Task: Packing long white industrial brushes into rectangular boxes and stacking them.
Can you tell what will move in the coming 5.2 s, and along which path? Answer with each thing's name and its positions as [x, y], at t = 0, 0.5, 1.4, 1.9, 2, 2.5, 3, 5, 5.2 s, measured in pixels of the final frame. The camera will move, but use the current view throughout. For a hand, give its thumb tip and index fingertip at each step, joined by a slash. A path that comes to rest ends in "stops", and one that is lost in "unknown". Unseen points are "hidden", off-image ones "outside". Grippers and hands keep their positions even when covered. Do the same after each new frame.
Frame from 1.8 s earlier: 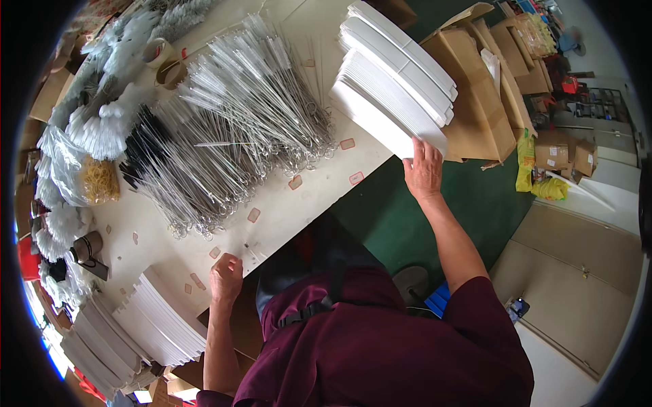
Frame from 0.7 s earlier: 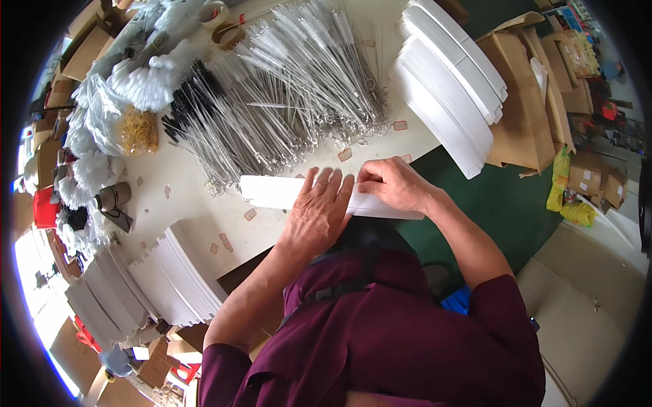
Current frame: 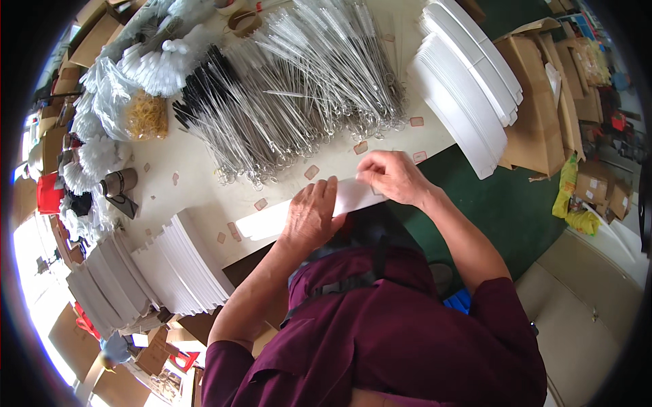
long white cardboard box: [316, 207] [289, 210] [294, 216] [307, 213] [307, 218] [317, 219] [326, 222] [315, 236] [306, 229]
left hand: [341, 215]/[335, 178] [324, 210]/[316, 175] [322, 215]/[316, 193] [320, 227]/[312, 197] [317, 232]/[310, 202] [316, 234]/[307, 209] [330, 234]/[329, 228] [329, 239]/[324, 252] [327, 224]/[313, 224]
right hand: [362, 179]/[365, 174] [346, 191]/[351, 173] [352, 198]/[358, 171] [349, 215]/[343, 187] [351, 218]/[343, 189] [343, 223]/[340, 201] [322, 223]/[339, 218] [348, 174]/[370, 183] [362, 162]/[370, 162]

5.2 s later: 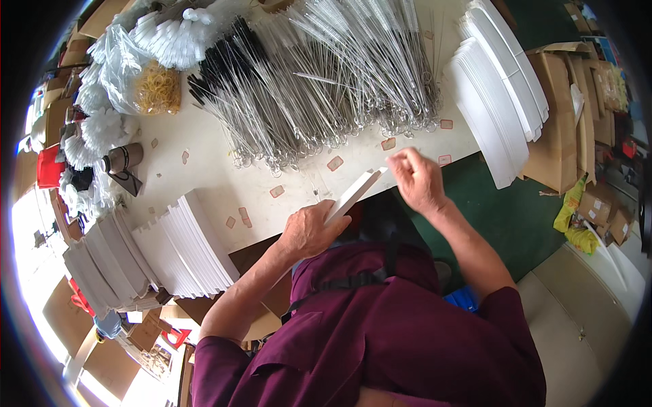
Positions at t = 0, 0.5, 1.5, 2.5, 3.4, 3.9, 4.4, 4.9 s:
long white cardboard box: [324, 222] [325, 223] [325, 236] [336, 227] [335, 229] [329, 230] [307, 229] [261, 216]
left hand: [346, 220]/[331, 217] [345, 227]/[325, 210] [353, 219]/[341, 200] [356, 218]/[337, 194] [354, 224]/[336, 198] [346, 223]/[332, 198] [333, 231]/[320, 203] [289, 214]/[276, 184]
right hand: [390, 160]/[397, 161] [366, 193]/[369, 183] [351, 211]/[353, 195] [348, 206]/[353, 205] [352, 203]/[354, 205] [340, 222]/[340, 192] [346, 202]/[346, 183] [384, 161]/[384, 153]

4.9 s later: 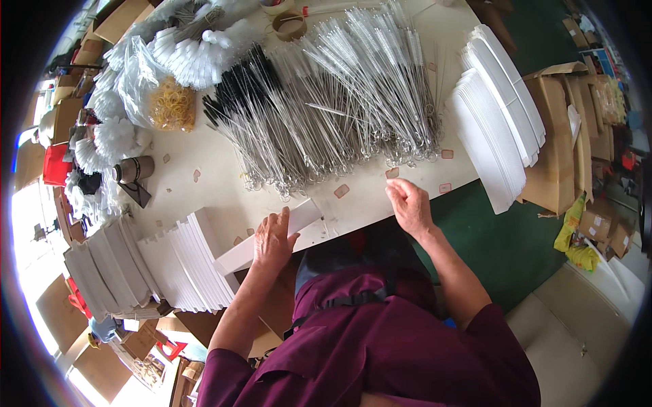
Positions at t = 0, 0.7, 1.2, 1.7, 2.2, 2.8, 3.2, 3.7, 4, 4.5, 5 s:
bunch of white-bristled wire brushes: hidden hidden hidden hidden [320, 92] [322, 125] [320, 106] [214, 86] [194, 103] [374, 145] [389, 154]
left hand: [296, 237]/[285, 208] [319, 222]/[312, 200] [359, 158]/[356, 150] [377, 139]/[373, 134] [366, 157]/[362, 158] [356, 162]/[351, 162] [318, 163]/[314, 166] [101, 148]/[114, 165] [88, 196]/[102, 212] [351, 245]/[335, 245] [347, 235]/[344, 236]
right hand: [388, 190]/[389, 182] [363, 156]/[373, 148] [369, 156]/[375, 148] [390, 136]/[396, 130] [385, 123]/[396, 130] [364, 134]/[363, 121] [382, 125]/[387, 135] [382, 121]/[388, 131] [381, 128]/[393, 137] [387, 121]/[331, 130] [400, 134]/[374, 134]

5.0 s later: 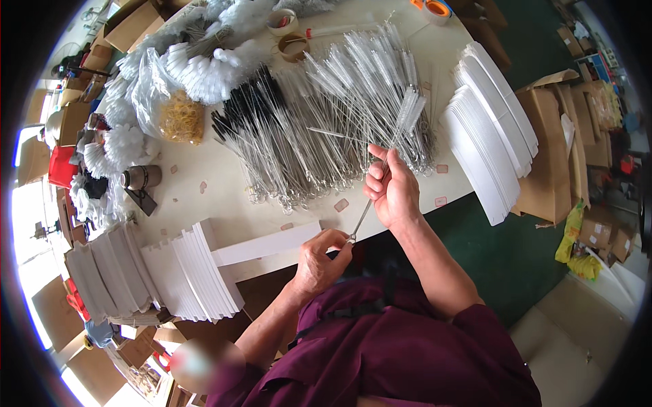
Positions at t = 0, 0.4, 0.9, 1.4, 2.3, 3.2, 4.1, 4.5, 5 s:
bunch of white-bristled wire brushes: [385, 168] [395, 180] [387, 223] [389, 252] [399, 213] [321, 173] [336, 192] [357, 173] [368, 200]
bunch of black-bristled wire brushes: hidden hidden hidden hidden hidden [247, 110] [292, 199] [291, 184] [364, 205]
left hand: [346, 245]/[343, 245] [350, 246]/[348, 248] [333, 238]/[332, 245] [347, 248]/[343, 256] [310, 182]/[303, 183] [228, 152]/[230, 146] [237, 172]/[244, 177] [210, 164]/[220, 176] [378, 285]/[374, 274]
right hand: [395, 149]/[371, 149] [404, 158]/[386, 163] [409, 208]/[397, 217] [387, 239]/[390, 223] [396, 213]/[391, 226] [314, 154]/[307, 168] [295, 185]/[299, 204] [352, 162]/[342, 175] [366, 175]/[348, 184]

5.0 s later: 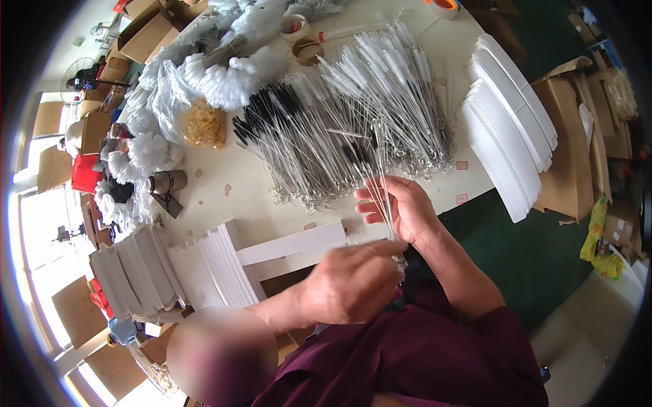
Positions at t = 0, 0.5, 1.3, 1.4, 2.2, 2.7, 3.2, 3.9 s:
long white cardboard box: [291, 244] [291, 244] [291, 244] [289, 246] [311, 233] [326, 235] [325, 231] [332, 230]
bunch of white-bristled wire brushes: [387, 198] [397, 199] [413, 204] [414, 207] [417, 224] stops
bunch of black-bristled wire brushes: [379, 203] [392, 188] [400, 191] [399, 197] [397, 219] [395, 223] stops
left hand: [393, 282]/[389, 271] [405, 283]/[399, 278] [331, 254]/[318, 224] [314, 254]/[303, 227] [321, 227]/[325, 214] [343, 223]/[352, 216] [339, 228]/[347, 213] [348, 232]/[351, 226]
right hand: [385, 175]/[367, 184] [398, 170]/[379, 178] [406, 191]/[399, 204] [407, 198]/[403, 207] [408, 224]/[411, 223] stops

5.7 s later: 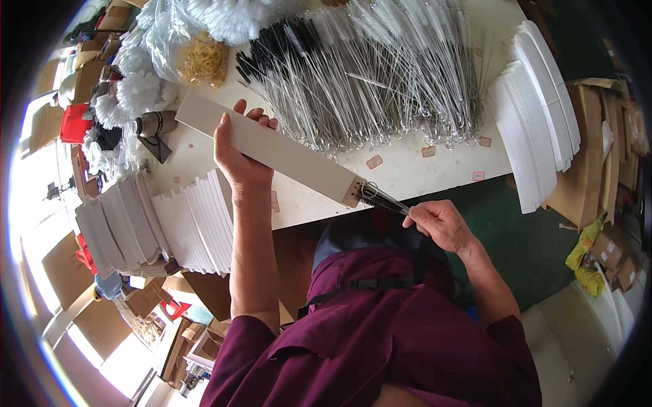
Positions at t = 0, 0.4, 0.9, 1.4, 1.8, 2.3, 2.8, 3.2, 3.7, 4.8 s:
long white cardboard box: [269, 149] [268, 147] [302, 157] [339, 189] [333, 212] [324, 210] [324, 209] [328, 211] [341, 214] [366, 217]
bunch of white-bristled wire brushes: [413, 214] [407, 215] [394, 204] [468, 205] [462, 193] [403, 191] [396, 188] [398, 192] hidden hidden
left hand: [223, 116]/[245, 101] [223, 119]/[247, 103] [263, 128]/[287, 119] [352, 235]/[345, 212] [362, 220]/[367, 197] [362, 210]/[360, 188] [361, 208]/[356, 184] [366, 211]/[362, 185] [383, 214]/[372, 180] [392, 218]/[388, 185]
right hand: [410, 211]/[409, 229] [405, 212]/[405, 229] [397, 190]/[389, 194] [385, 207]/[411, 199] [382, 198]/[398, 196] [427, 165]/[432, 172] [410, 178]/[407, 179] [404, 177]/[404, 182] [400, 170]/[401, 167] [398, 195]/[396, 184]

